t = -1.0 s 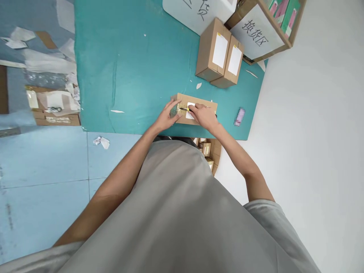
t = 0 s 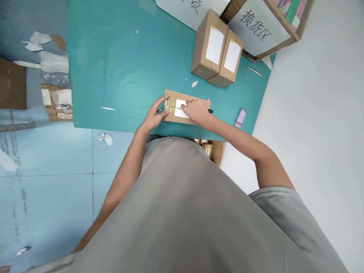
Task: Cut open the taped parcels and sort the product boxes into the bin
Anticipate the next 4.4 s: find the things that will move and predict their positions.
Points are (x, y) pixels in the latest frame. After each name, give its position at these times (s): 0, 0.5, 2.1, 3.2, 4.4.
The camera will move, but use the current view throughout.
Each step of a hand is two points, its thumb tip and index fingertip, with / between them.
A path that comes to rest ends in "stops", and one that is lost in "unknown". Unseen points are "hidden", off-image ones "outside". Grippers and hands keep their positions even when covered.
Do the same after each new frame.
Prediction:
taped cardboard parcel: (187, 108) (185, 110) (193, 114) (194, 111) (189, 120)
yellow and black utility knife: (193, 109) (223, 118) hidden (183, 120) (205, 136)
left hand: (171, 111)/(168, 97) (170, 111)/(165, 97) (175, 101)/(173, 93) (181, 103)/(179, 99) (171, 117)/(181, 99)
right hand: (187, 109)/(184, 110) (218, 117)/(212, 118) unknown

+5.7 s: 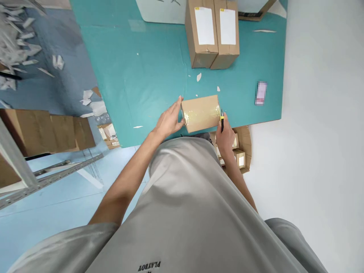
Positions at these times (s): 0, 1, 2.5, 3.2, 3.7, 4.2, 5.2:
taped cardboard parcel: (201, 114) (200, 114) (198, 112) (197, 112) (198, 112) (197, 114) (189, 114)
left hand: (185, 120)/(184, 97) (188, 114)/(185, 101) (213, 126)/(217, 114) (211, 126)/(217, 113) (212, 127)/(216, 113) (211, 128)/(213, 114) (201, 128)/(205, 111)
right hand: (221, 122)/(223, 113) (218, 123)/(220, 115) (215, 123)/(220, 114) (217, 120)/(221, 110) (217, 128)/(219, 121) (218, 129)/(220, 119) (218, 124)/(219, 117)

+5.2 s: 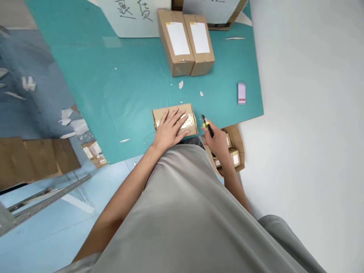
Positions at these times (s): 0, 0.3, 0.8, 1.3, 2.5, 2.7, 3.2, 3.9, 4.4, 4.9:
taped cardboard parcel: (175, 121) (161, 128) (186, 123) (187, 121) (187, 121) (188, 122) (180, 124) (198, 113) (202, 108) (202, 107)
yellow and black utility knife: (208, 127) (199, 127) (211, 122) (184, 127) (218, 115) (226, 114) (223, 113) (224, 103) (223, 101) (198, 118)
left hand: (189, 132)/(190, 117) (154, 138)/(153, 125) (169, 129)/(163, 117) (171, 129)/(170, 120) (170, 126)/(167, 120) (172, 125)/(168, 120) (163, 126)/(156, 122) (177, 121)/(172, 115) (187, 106)/(185, 101) (187, 106)/(185, 101)
right hand: (204, 127)/(204, 120) (192, 119)/(192, 122) (209, 118)/(207, 123) (180, 128)/(176, 124) (213, 118)/(207, 119) (224, 117)/(215, 116) (217, 113)/(219, 117) (214, 104)/(216, 105) (220, 100)/(219, 103) (194, 119)/(195, 114)

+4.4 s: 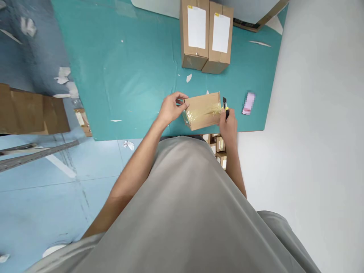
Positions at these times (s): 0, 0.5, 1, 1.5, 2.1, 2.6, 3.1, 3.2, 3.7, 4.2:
yellow and black utility knife: (226, 111) (195, 121) (194, 127) (195, 130) (212, 122) (221, 122) (223, 124) (224, 125) (219, 121) (220, 124)
left hand: (187, 105)/(187, 99) (187, 105)/(187, 100) (187, 107)/(188, 102) (187, 108)/(188, 103) (194, 117)/(184, 98) (193, 123)/(185, 98) (210, 118)/(209, 103) (217, 123)/(219, 112) (216, 123)/(220, 113) (218, 123)/(222, 115)
right hand: (223, 109)/(221, 111) (190, 121)/(193, 115) (193, 129)/(193, 128) (195, 133)/(195, 130) (212, 123)/(209, 117) (220, 119)/(219, 114) (223, 124)/(221, 119) (224, 124)/(222, 119) (220, 123)/(221, 115) (220, 125)/(222, 121)

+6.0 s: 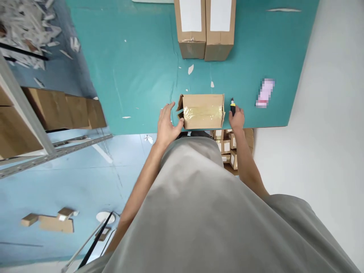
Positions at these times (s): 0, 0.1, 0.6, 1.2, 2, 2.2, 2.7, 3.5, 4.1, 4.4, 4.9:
taped cardboard parcel: (202, 111) (202, 112) (202, 111) (207, 108) (167, 102) (173, 102) (167, 102) (170, 107) stops
left hand: (184, 118)/(176, 101) (183, 118)/(179, 104) (183, 120)/(183, 104) (163, 102)/(169, 101) (147, 103)/(142, 93) (150, 107)/(147, 98) (156, 119)/(155, 109) (149, 113)/(142, 100) (179, 114)/(184, 102) (167, 111)/(171, 94) (159, 110)/(162, 97)

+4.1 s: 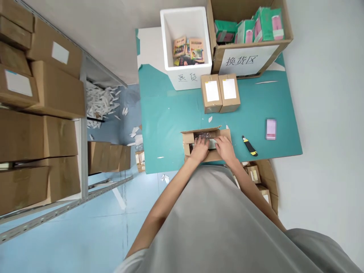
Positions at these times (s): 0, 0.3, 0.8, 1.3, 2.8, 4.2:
green and pink product box: (210, 144) (207, 143) (203, 144) (203, 141) (209, 146) (206, 149)
clear bubble wrap piece: (207, 136) (207, 136) (207, 136) (200, 133) (188, 117) (184, 114)
left hand: (206, 150)/(209, 141) (197, 149)/(200, 136) (190, 149)/(192, 139) (192, 145)/(197, 135) (176, 118)/(175, 115) (202, 133)/(207, 128)
right hand: (217, 144)/(211, 141) (215, 145)/(211, 141) (214, 144)/(210, 140) (208, 148)/(205, 134) (214, 152)/(214, 139) (204, 157)/(215, 127)

